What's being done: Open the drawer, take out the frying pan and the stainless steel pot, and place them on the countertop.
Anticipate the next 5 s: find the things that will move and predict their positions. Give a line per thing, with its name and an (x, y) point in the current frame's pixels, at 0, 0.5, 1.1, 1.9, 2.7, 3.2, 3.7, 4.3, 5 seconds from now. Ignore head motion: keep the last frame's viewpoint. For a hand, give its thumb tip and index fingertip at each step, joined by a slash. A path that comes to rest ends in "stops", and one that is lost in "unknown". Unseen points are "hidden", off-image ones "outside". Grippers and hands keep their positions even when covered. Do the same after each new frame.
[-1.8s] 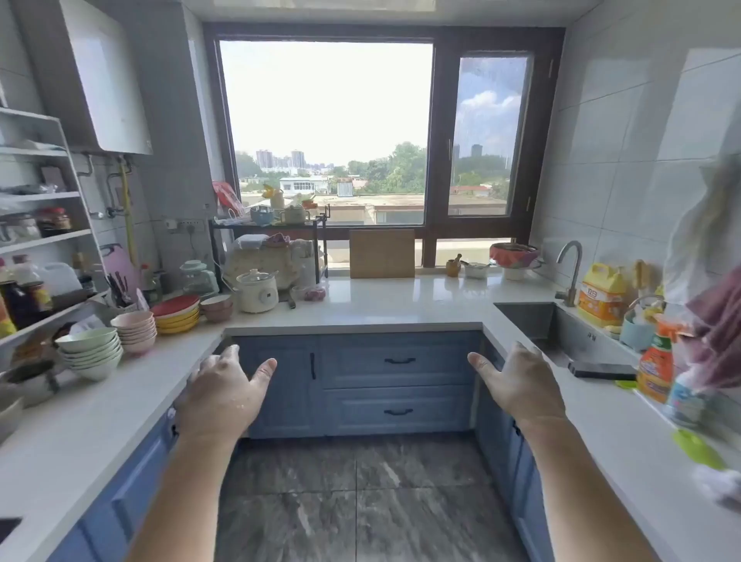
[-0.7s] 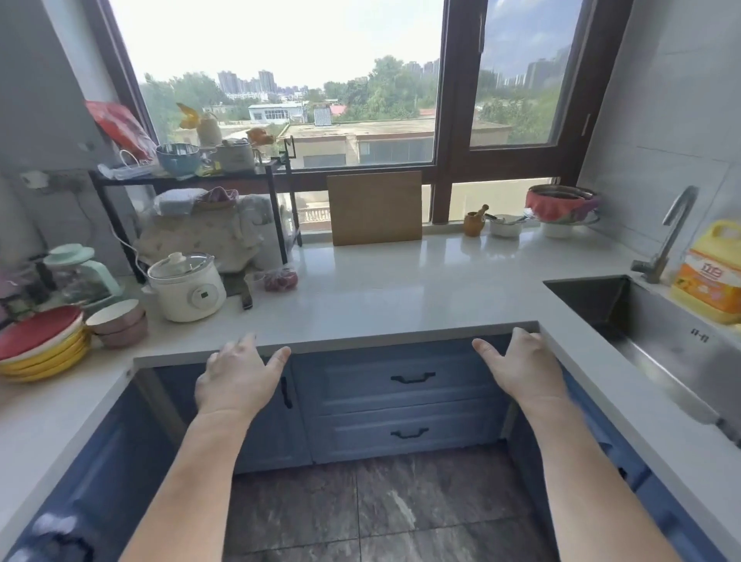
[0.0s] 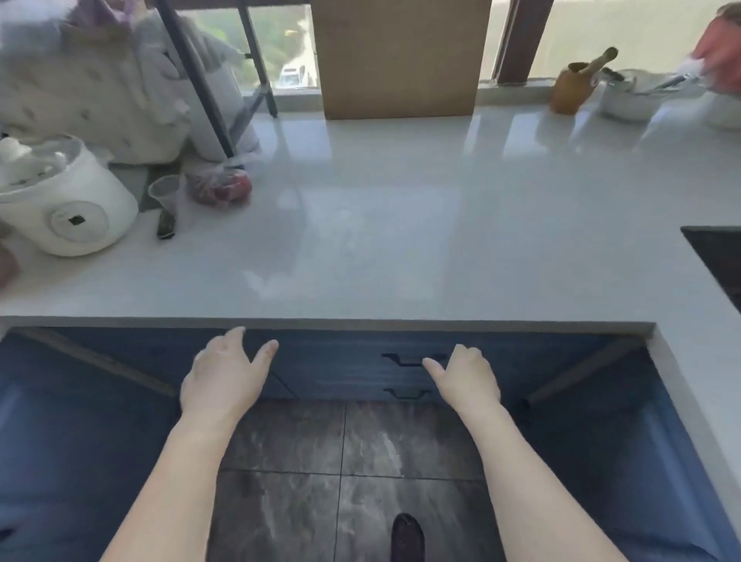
blue drawer with wire rack: (415, 359) (415, 359) (418, 371) (422, 417) (421, 500) (560, 499) stops
black frying pan: hidden hidden hidden (506, 399) (506, 399) (506, 399) (504, 403) (503, 412) (507, 416)
left hand: (271, 335)/(237, 323) (310, 354)/(288, 341) (317, 361)/(298, 346) (316, 387)/(275, 361) (311, 483)/(261, 448) (406, 471)/(380, 401) (474, 439)/(451, 377) (477, 450)/(459, 384) (464, 457)/(457, 388)
right hand: (428, 355)/(457, 356) (401, 365)/(420, 358) (397, 380)/(417, 375) (402, 428)/(418, 426) (492, 491)/(566, 470) (537, 454)/(589, 415) (538, 442)/(558, 384) (536, 433)/(544, 395) (561, 451)/(582, 394)

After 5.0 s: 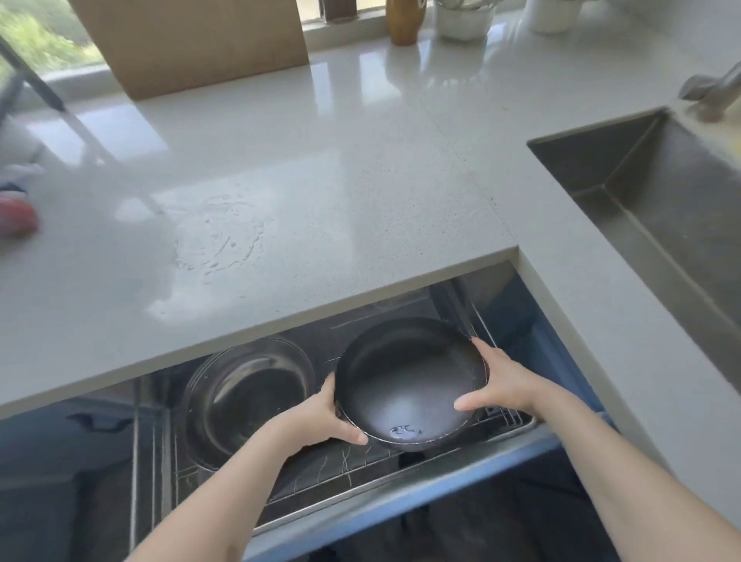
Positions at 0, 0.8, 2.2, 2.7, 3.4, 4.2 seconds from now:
black frying pan: (411, 381) (459, 292) (428, 170) stops
stainless steel pot: (249, 400) (249, 400) (249, 400) (249, 400) (253, 400) (260, 434)
left hand: (364, 449)/(353, 372) (386, 364)/(378, 263) (350, 261)/(329, 198) (198, 486)/(157, 424) (211, 455)/(198, 404) (189, 525)/(192, 438)
right hand: (454, 407)/(470, 336) (542, 379)/(554, 253) (448, 251)/(470, 185) (313, 438)/(326, 367) (307, 434)/(303, 371) (330, 466)/(315, 377)

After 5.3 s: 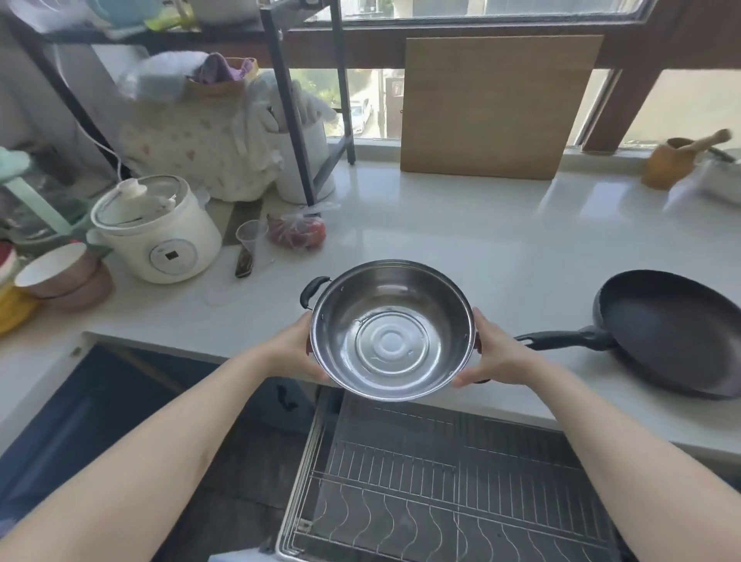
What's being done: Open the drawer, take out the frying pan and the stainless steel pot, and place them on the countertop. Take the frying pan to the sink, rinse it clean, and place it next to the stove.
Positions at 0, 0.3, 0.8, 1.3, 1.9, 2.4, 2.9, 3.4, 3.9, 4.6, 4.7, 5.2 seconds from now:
blue drawer with wire rack: (452, 510) (452, 510) (452, 510) (452, 510) outside outside (480, 478) (476, 435) (529, 454) hidden hidden hidden
black frying pan: (674, 331) (674, 331) (674, 331) (674, 331) (674, 331) (674, 331) (674, 331) (674, 331) (674, 331) (674, 331) (674, 331) (696, 322)
stainless steel pot: (393, 330) (400, 295) (397, 281) stops
left hand: (334, 379)/(336, 319) (348, 334)/(351, 290) (338, 432)/(316, 375) outside/(277, 513) outside (351, 547)/(268, 534) (368, 441)/(304, 420) (379, 404)/(336, 387) (550, 460)/(513, 395) (666, 372)/(632, 299) (668, 367)/(641, 294) (663, 345)/(677, 264)
right hand: (456, 387)/(452, 325) (454, 340)/(463, 293) (484, 434)/(531, 376) outside outside outside (568, 477)/(656, 495) (559, 429)/(628, 442) (688, 467)/outside outside outside outside

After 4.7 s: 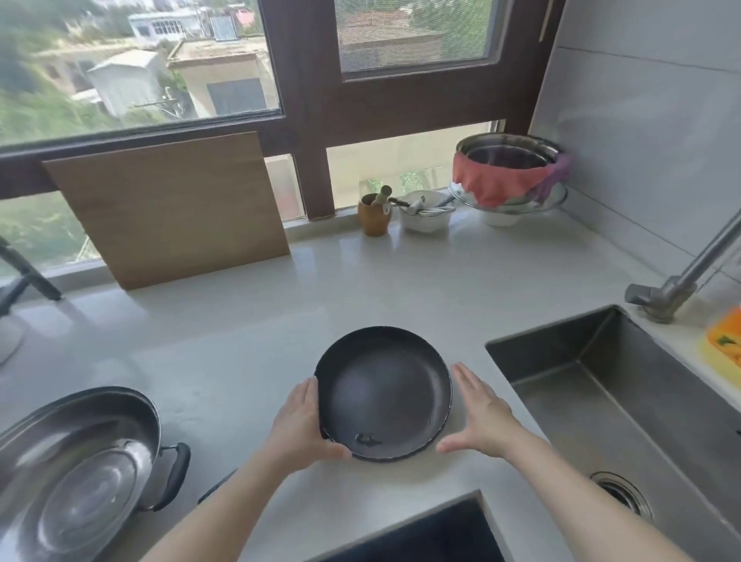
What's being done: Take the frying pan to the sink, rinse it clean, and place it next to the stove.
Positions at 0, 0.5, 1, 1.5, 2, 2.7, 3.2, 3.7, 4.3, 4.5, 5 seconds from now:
black frying pan: (382, 393) (393, 371) (575, 353) (683, 466) (630, 479) (618, 479) (619, 476) (617, 478) (632, 475) (640, 463) (645, 384)
left hand: (354, 452)/(332, 372) (358, 420)/(353, 329) (519, 369)/(547, 293) (612, 448)/(639, 380) (569, 461)/(598, 405) (655, 307)/(623, 288) (633, 297)/(637, 304) (584, 423)/(579, 381) (573, 443)/(596, 399) (588, 421)/(614, 391) (584, 356)/(636, 316)
right hand: (434, 444)/(456, 357) (435, 417)/(446, 332) (602, 418)/(671, 359) (704, 535)/outside (634, 535)/(727, 531) (622, 529)/(712, 524) (625, 527)/(717, 521) (628, 532)/(715, 521) (647, 540)/(718, 503) (667, 542)/(724, 496) (646, 457)/(740, 431)

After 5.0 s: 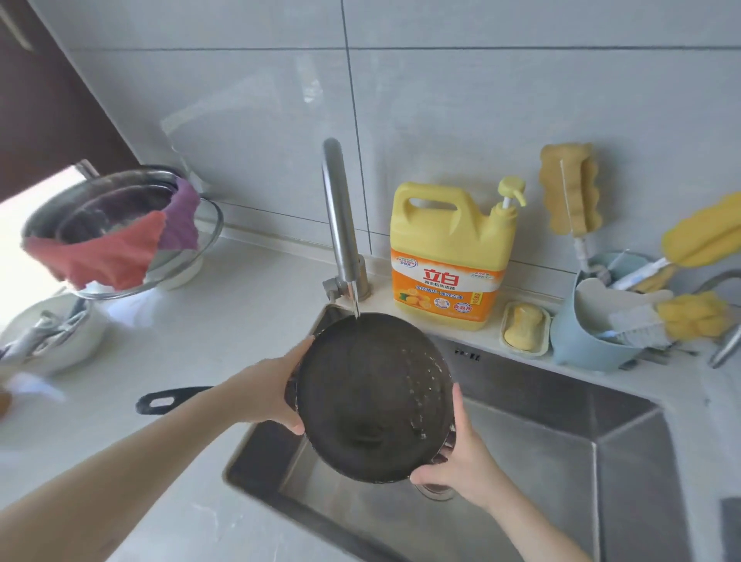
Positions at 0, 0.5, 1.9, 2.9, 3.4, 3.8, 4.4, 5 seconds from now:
black frying pan: (374, 397) (405, 392) (521, 341) (376, 402) (439, 396) (378, 404) (481, 344) (556, 283)
left hand: (305, 431)/(326, 340) (320, 440)/(351, 378) (417, 377)/(370, 306) (296, 438)/(320, 340) (357, 464)/(375, 368) (298, 431)/(331, 340) (395, 399)/(350, 318) (400, 347)/(330, 285)
right hand: (409, 489)/(449, 382) (467, 437)/(453, 336) (574, 392)/(635, 337) (419, 507)/(460, 400) (500, 470)/(500, 347) (423, 504)/(446, 401) (521, 430)/(604, 347) (590, 373)/outside

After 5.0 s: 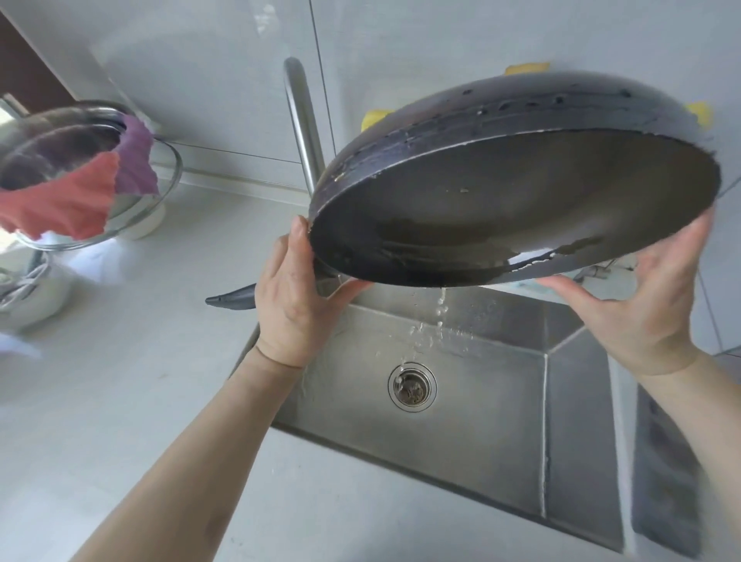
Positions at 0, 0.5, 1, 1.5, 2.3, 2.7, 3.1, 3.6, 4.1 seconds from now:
black frying pan: (509, 191) (412, 293) (328, 335) (360, 271) (371, 307) (417, 279) (423, 277) (337, 297) (313, 296)
left hand: (373, 266)/(303, 203) (347, 352)/(326, 251) (253, 346)/(279, 277) (309, 335)/(269, 235) (310, 343)/(303, 245) (347, 323)/(302, 260) (348, 324)/(306, 264) (283, 341)/(230, 291) (267, 343)/(215, 305)
right hand: (538, 276)/(667, 175) (467, 367)/(500, 254) (383, 409)/(388, 323) (413, 342)/(446, 231) (408, 381)/(452, 289) (463, 314)/(527, 254) (470, 314)/(533, 257) (395, 339)/(422, 257) (376, 337)/(390, 253)

